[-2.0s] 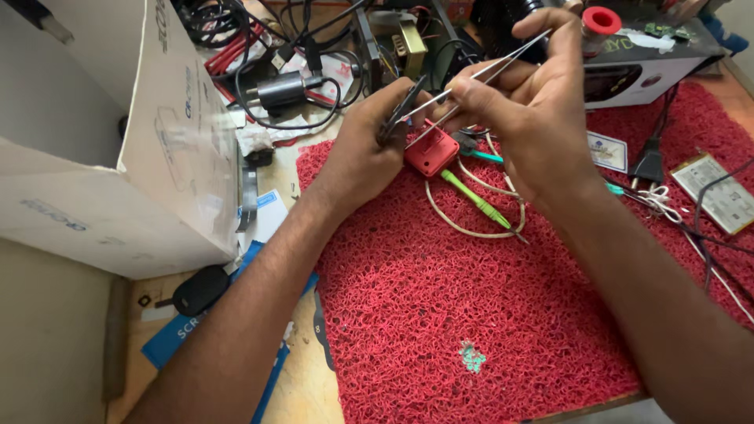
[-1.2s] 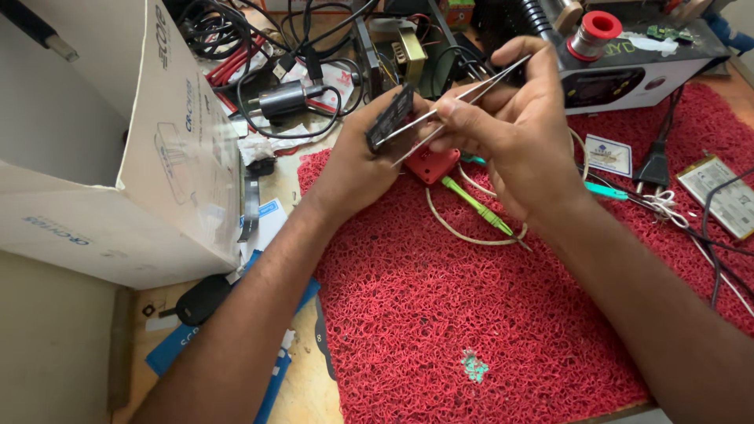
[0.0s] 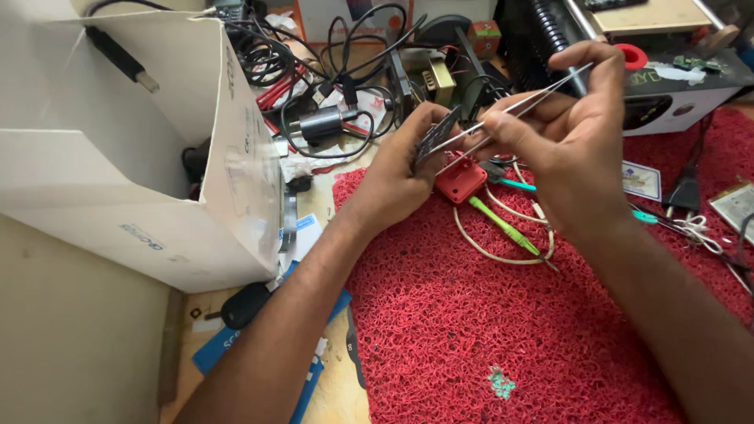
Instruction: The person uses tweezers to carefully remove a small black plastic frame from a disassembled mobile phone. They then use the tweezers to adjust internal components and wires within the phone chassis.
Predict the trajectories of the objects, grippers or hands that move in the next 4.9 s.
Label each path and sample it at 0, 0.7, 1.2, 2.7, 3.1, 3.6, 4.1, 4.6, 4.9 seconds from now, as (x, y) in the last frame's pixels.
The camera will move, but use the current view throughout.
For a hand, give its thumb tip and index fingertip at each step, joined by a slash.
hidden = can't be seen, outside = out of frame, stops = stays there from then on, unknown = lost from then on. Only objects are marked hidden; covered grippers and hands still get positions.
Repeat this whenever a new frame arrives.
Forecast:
metal tweezers: (514, 111) (520, 111) (523, 108) (527, 105) (523, 111) (531, 100) (534, 100) (541, 97) (545, 100)
black plastic phone frame: (437, 134) (439, 133) (442, 135) (440, 138) (438, 134) (446, 133) (448, 140) (451, 147) (451, 148)
left hand: (446, 156)/(456, 128) (441, 156)/(455, 133) (448, 155)/(458, 136) (445, 155)/(456, 138) (446, 155)/(456, 137) (443, 157)/(456, 137) (443, 157)/(460, 140) stops
right hand: (498, 113)/(561, 62) (509, 111)/(563, 62) (508, 110)/(566, 57) (509, 109)/(573, 55) (507, 116)/(579, 54) (511, 111)/(587, 40) (510, 110)/(581, 43) (514, 111)/(644, 18) (507, 120)/(635, 9)

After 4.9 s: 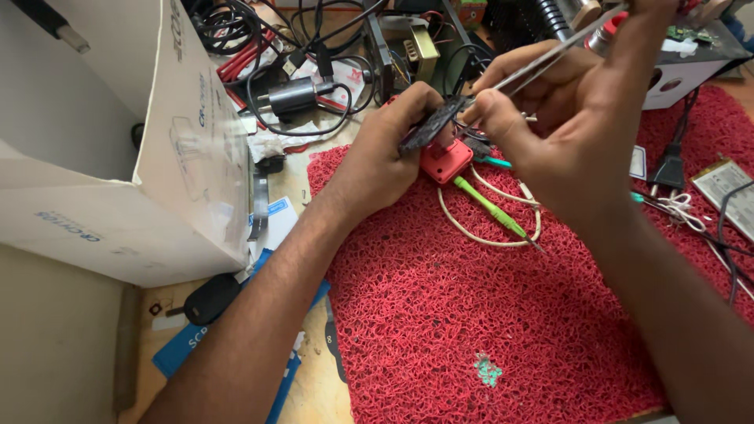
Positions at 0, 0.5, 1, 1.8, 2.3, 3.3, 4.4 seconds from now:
metal tweezers: (536, 65) (528, 91) (516, 94) (499, 90) (512, 90) (504, 97) (497, 117)
black plastic phone frame: (432, 124) (431, 130) (435, 127) (433, 93) (424, 96) (417, 92) (413, 87)
left hand: (422, 140)/(442, 120) (423, 141)/(440, 117) (434, 145)/(443, 119) (415, 88)/(455, 109) (403, 79)/(451, 114) (391, 71)/(445, 119) (383, 65)/(442, 110)
right hand: (493, 89)/outside (472, 118)/(553, 53) (468, 121)/(543, 56) (472, 105)/(557, 54) (477, 105)/(547, 61) (469, 113)/(538, 72) (460, 120)/(498, 95)

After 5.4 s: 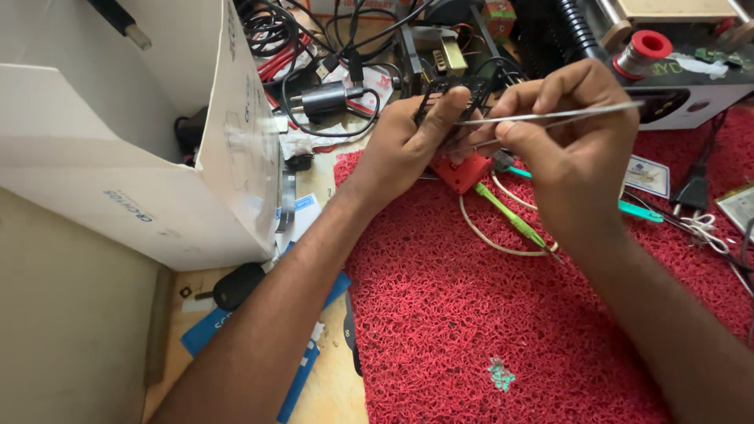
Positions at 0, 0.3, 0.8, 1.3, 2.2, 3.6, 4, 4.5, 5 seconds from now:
metal tweezers: (547, 117) (563, 103) (579, 116) (555, 117) (544, 104) (613, 96) (578, 124) (557, 142) (547, 148)
black plastic phone frame: (454, 104) (453, 111) (444, 112) (470, 133) (468, 140) (419, 111) stops
left hand: (458, 100)/(468, 130) (457, 114)/(468, 110) (434, 129)/(459, 111) (443, 146)/(464, 124) (457, 158)/(473, 141) (429, 84)/(442, 120) (420, 80)/(449, 126) (440, 76)/(438, 114) (450, 87)/(444, 125)
right hand: (514, 122)/(548, 107) (533, 111)/(570, 90) (542, 119)/(577, 103) (509, 133)/(528, 112) (514, 127)/(519, 119) (581, 90)/(592, 79) (529, 119)/(549, 106) (507, 135)/(524, 123) (500, 138)/(516, 127)

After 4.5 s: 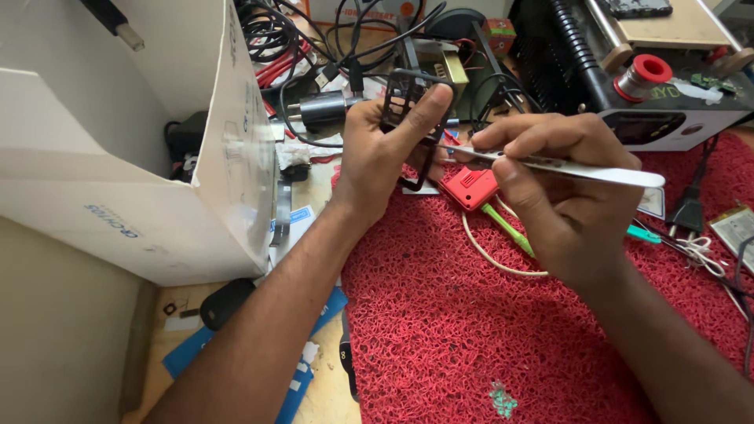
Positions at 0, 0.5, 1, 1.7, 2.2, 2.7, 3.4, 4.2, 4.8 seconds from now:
metal tweezers: (556, 166) (546, 171) (556, 148) (550, 168) (549, 145) (554, 136) (543, 147) (533, 155) (525, 168)
black plastic phone frame: (415, 127) (416, 129) (418, 142) (420, 147) (426, 163) (438, 166) (439, 165) (436, 167) (438, 162)
left hand: (440, 94)/(436, 131) (449, 105)/(442, 143) (446, 112)/(434, 149) (449, 123)/(438, 151) (464, 133)/(448, 167) (476, 138)/(459, 176) (470, 132)/(455, 180) (472, 132)/(468, 177) (464, 124)/(468, 162)
right hand: (506, 156)/(524, 146) (499, 159)/(516, 149) (518, 147)/(527, 132) (497, 167)/(515, 153) (500, 162)/(512, 149) (501, 169)/(512, 158) (497, 174)/(504, 168) (492, 182)/(498, 174) (479, 192)/(487, 184)

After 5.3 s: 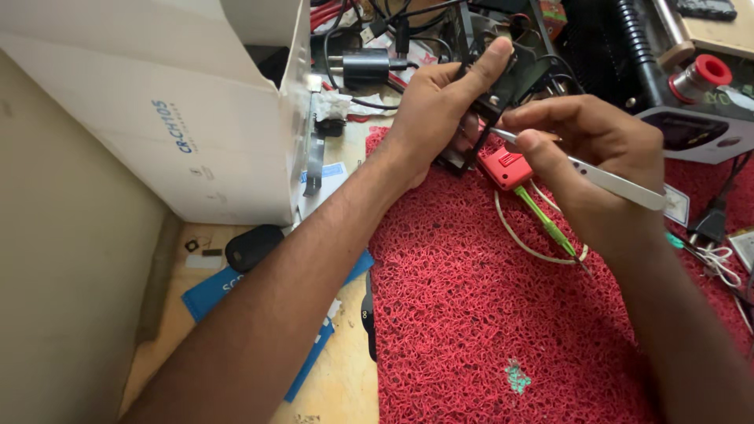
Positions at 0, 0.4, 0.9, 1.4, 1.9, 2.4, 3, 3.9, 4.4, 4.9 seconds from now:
metal tweezers: (577, 168) (561, 179) (541, 194) (573, 178) (539, 186) (544, 180) (549, 182) (562, 145) stops
black plastic phone frame: (481, 106) (482, 102) (475, 106) (511, 71) (489, 80) (482, 76) (475, 74) (520, 117) (520, 116) (520, 109)
left hand: (499, 50)/(484, 109) (492, 48)/(479, 103) (482, 48)/(478, 101) (511, 114)/(492, 35) (495, 109)/(494, 21) (485, 113)/(475, 43) (467, 109)/(484, 48) (492, 140)/(508, 102) (489, 143)/(502, 112) (482, 133)/(499, 103)
right hand: (529, 138)/(521, 122) (517, 149)/(505, 140) (498, 164)/(492, 146) (532, 137)/(531, 118) (499, 156)/(505, 131) (499, 151)/(500, 128) (498, 149)/(497, 128) (535, 113)/(538, 120) (534, 115)/(538, 130) (534, 114)/(531, 125)

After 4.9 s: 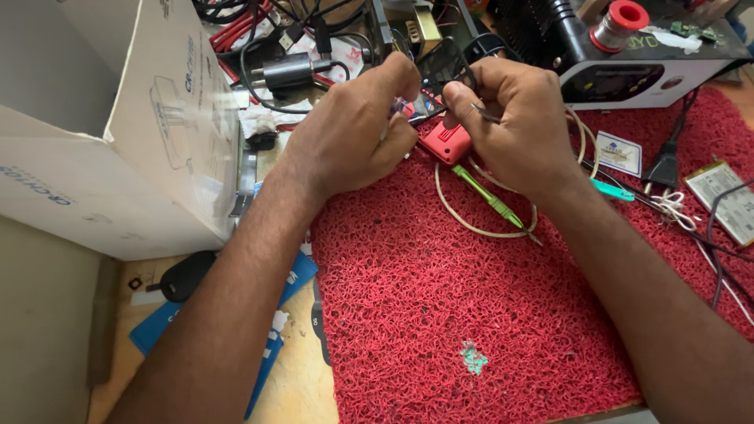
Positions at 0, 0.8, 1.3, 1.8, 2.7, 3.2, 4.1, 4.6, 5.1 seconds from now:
metal tweezers: (484, 113) (479, 115) (484, 112) (493, 111) (503, 105) (514, 100) hidden hidden hidden
black plastic phone frame: (431, 88) (427, 89) (426, 96) (427, 90) (439, 108) (444, 88) (428, 102) (435, 99) (436, 92)
left hand: (398, 120)/(407, 86) (381, 98)/(397, 64) (377, 94)/(397, 88) (390, 100)/(400, 31) (424, 145)/(436, 52) (444, 124)/(407, 37) (413, 93)/(396, 68) (395, 73)/(402, 54) (380, 62)/(399, 51)
right hand: (447, 91)/(449, 102) (443, 92)/(450, 110) (449, 89)/(453, 109) (453, 90)/(453, 108) (455, 122)/(441, 68) (460, 95)/(456, 63) (439, 113)/(427, 81) (454, 100)/(445, 73) (460, 93)/(450, 67)

